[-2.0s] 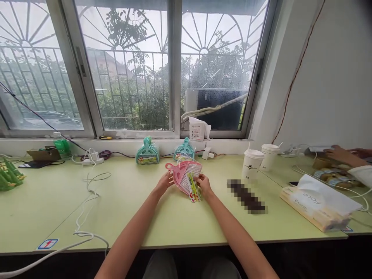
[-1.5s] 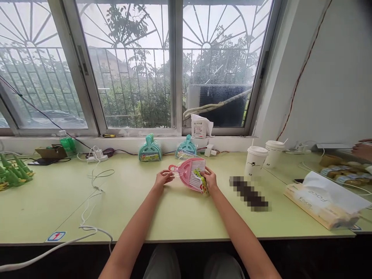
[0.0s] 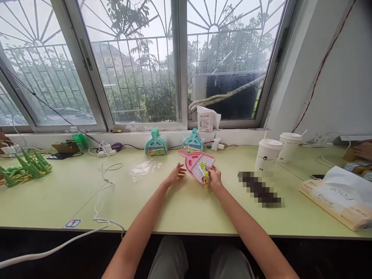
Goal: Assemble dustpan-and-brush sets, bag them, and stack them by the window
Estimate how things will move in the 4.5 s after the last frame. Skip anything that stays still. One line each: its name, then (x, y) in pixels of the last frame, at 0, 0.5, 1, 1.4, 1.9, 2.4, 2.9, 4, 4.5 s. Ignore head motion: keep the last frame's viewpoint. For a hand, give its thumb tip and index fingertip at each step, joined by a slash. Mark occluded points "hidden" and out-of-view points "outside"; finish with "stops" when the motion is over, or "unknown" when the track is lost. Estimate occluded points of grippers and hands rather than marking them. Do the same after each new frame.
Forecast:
pink dustpan: (198, 165) (179, 165) (189, 169) (195, 172) (194, 171) (192, 172) (181, 174) (204, 180) (204, 178)
pink brush with white bristles: (199, 166) (179, 166) (188, 170) (196, 170) (197, 170) (196, 169) (213, 178) (203, 177) (203, 176)
colorful label card: (205, 175) (207, 180) (220, 159) stops
left hand: (181, 163)/(186, 166) (173, 163)/(173, 162) (179, 162)/(183, 164) (192, 169)/(192, 163) (188, 166)/(191, 160) (189, 168)/(190, 159) (172, 170)/(172, 170) (194, 175)/(191, 173) (188, 176)/(191, 169)
right hand: (205, 166)/(208, 165) (201, 170)/(202, 168) (212, 160)/(214, 156) (198, 164)/(199, 165) (199, 164)/(202, 165) (197, 163)/(200, 166) (212, 170)/(214, 172) (199, 176)/(199, 174) (198, 175)/(199, 175)

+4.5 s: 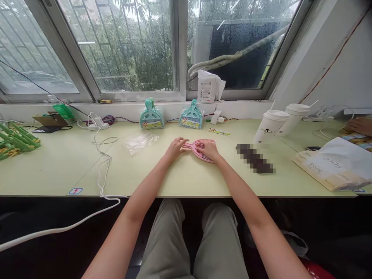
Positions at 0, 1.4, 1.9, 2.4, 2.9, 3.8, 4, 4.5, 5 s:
pink dustpan: (202, 150) (203, 149) (202, 149) (195, 145) (172, 136) (181, 139) (183, 140) (186, 138) (187, 136)
pink brush with white bristles: (201, 149) (202, 148) (202, 148) (193, 146) (171, 137) (181, 140) (183, 141) (185, 138) (187, 136)
colorful label card: (219, 132) (219, 132) (219, 132) (219, 132) (216, 131) (196, 141) (195, 135) (188, 146) (191, 141)
left hand: (186, 149)/(189, 142) (188, 150)/(191, 151) (185, 149)/(193, 150) (185, 139)/(184, 136) (164, 133)/(167, 131) unknown
right hand: (196, 148)/(196, 148) (196, 148)/(196, 148) (197, 148)/(196, 149) (189, 140)/(191, 139) (212, 133)/(216, 131) (197, 139)/(197, 138) (196, 134)/(196, 131) (187, 143)/(189, 135) (194, 138)/(195, 137)

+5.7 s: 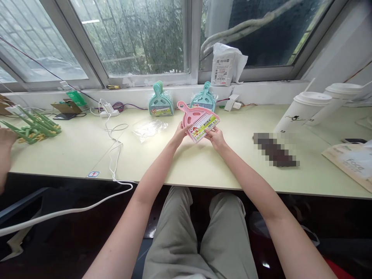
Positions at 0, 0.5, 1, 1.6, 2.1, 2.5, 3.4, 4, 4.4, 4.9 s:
pink dustpan: (199, 122) (207, 121) (211, 122) (201, 132) (193, 137) (196, 132) (203, 114) (208, 113) (205, 116) (204, 119)
pink brush with white bristles: (198, 122) (206, 121) (210, 122) (201, 132) (193, 137) (197, 132) (203, 114) (208, 113) (205, 116) (204, 119)
colorful label card: (205, 128) (212, 127) (216, 126) (210, 133) (200, 137) (202, 134) (211, 121) (214, 120) (210, 124) (208, 126)
clear plastic bag: (150, 129) (178, 131) (184, 133) (170, 126) (178, 131) (186, 129) (202, 112) (208, 112) (205, 116) (204, 120)
left hand: (190, 123)/(190, 118) (176, 136)/(183, 137) (190, 138)/(192, 135) (173, 127)/(174, 126) (184, 127)/(184, 128) (195, 129)/(196, 129) (199, 122)/(197, 117) (198, 120)/(206, 122) (200, 128)/(203, 124) (198, 128)/(199, 126)
right hand: (204, 129)/(207, 126) (212, 128)/(215, 125) (216, 129)/(218, 125) (212, 134)/(213, 127) (202, 138)/(202, 134) (203, 134)/(204, 130) (208, 123)/(212, 120) (213, 122)/(217, 119) (209, 124)/(213, 121) (208, 124)/(210, 123)

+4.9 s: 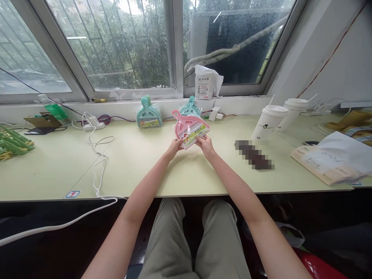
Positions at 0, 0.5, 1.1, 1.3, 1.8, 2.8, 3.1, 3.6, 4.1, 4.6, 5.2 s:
pink dustpan: (191, 130) (178, 128) (183, 133) (181, 131) (185, 134) (190, 132) (183, 131) (155, 126) (148, 119) stops
pink brush with white bristles: (191, 130) (178, 127) (183, 133) (181, 130) (185, 134) (190, 133) (183, 131) (155, 127) (148, 120) stops
colorful label card: (194, 136) (182, 132) (186, 137) (184, 134) (187, 138) (191, 140) (183, 139) (156, 133) (149, 126) stops
clear plastic bag: (191, 131) (179, 131) (184, 135) (182, 133) (185, 136) (190, 134) (183, 132) (156, 128) (149, 121) stops
teal brush with blue bristles: (191, 111) (191, 111) (191, 111) (191, 111) (191, 111) (191, 111) (191, 111) (191, 111) (191, 111) (191, 111) (177, 112)
clear plastic bag: (191, 111) (191, 111) (191, 111) (191, 111) (191, 111) (191, 111) (191, 111) (191, 111) (191, 111) (191, 111) (178, 113)
left hand: (186, 139)/(187, 136) (171, 137)/(173, 131) (174, 140)/(177, 136) (172, 138)/(175, 134) (176, 141)/(179, 137) (182, 141)/(169, 129) (175, 140)/(169, 129) (149, 136)/(146, 133) (143, 128)/(137, 123) (139, 123)/(134, 121) (137, 118)/(126, 114)
right hand: (194, 134)/(197, 134) (201, 136)/(199, 130) (208, 135)/(202, 131) (203, 137)/(199, 128) (203, 133)/(202, 133) (204, 135)/(204, 132) (193, 136)/(197, 130) (166, 134)/(167, 131) (158, 124)/(161, 113) (156, 123)/(160, 114) (198, 118)/(201, 118)

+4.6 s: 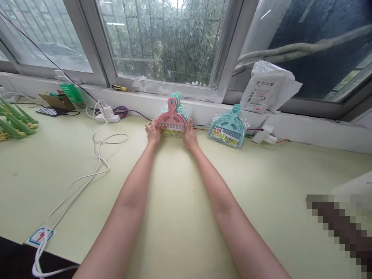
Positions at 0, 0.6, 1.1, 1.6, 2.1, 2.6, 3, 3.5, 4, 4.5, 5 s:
teal dustpan: (228, 129) (228, 128) (239, 132) (219, 160) (219, 158) (226, 162) (224, 165) (224, 172) (230, 160) (210, 162) (229, 174)
teal brush with blue bristles: (228, 129) (228, 129) (239, 134) (218, 163) (220, 160) (227, 163) (225, 166) (225, 173) (228, 162) (210, 164) (222, 172)
colorful label card: (225, 139) (224, 137) (236, 143) (225, 176) (233, 176) (245, 178) (248, 184) (252, 193) (255, 178) (271, 171) (356, 211)
clear plastic bag: (228, 130) (228, 130) (239, 134) (221, 167) (224, 164) (229, 166) (223, 166) (197, 161) (170, 164) stops
left hand: (160, 125)/(154, 120) (161, 120)/(148, 111) (179, 133)/(173, 122) (217, 161)/(212, 157) (219, 163)/(214, 153) (215, 160)/(212, 161) (197, 148)/(196, 151) (182, 149)/(181, 150) (209, 155)/(201, 148) (201, 154)/(200, 154) (228, 169)/(227, 160)
right hand: (183, 130)/(190, 118) (243, 135)/(245, 136) (259, 147)/(259, 144) (236, 174)/(235, 167) (236, 170)/(235, 172) (243, 171)/(249, 165) (243, 174)/(244, 164) (245, 179)/(243, 168) (247, 169)/(251, 165) (262, 168)/(256, 171) (233, 170)/(231, 166)

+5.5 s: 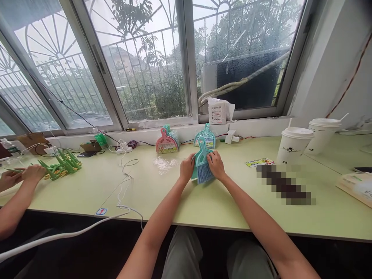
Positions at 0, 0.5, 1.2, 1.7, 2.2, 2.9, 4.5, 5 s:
teal dustpan: (201, 165) (188, 158) (200, 170) (218, 170) (217, 168) (217, 171) (187, 158) hidden
teal brush with blue bristles: (203, 164) (219, 156) (235, 171) (217, 169) (215, 167) (216, 172) (187, 159) hidden
colorful label card: (259, 162) (259, 162) (259, 162) (259, 162) (259, 162) (259, 162) (214, 164) (209, 169)
left hand: (195, 158)/(197, 154) (180, 155)/(179, 153) (187, 164)/(187, 166) (206, 169)/(205, 174) (197, 168)/(202, 161) (201, 164)/(200, 154) (183, 158)/(182, 156) unknown
right hand: (208, 155)/(206, 159) (223, 146)/(220, 151) (227, 165)/(231, 164) (212, 164)/(212, 166) (209, 167)/(209, 166) (209, 167)/(210, 166) (216, 164)/(212, 164) (207, 168)/(208, 163)

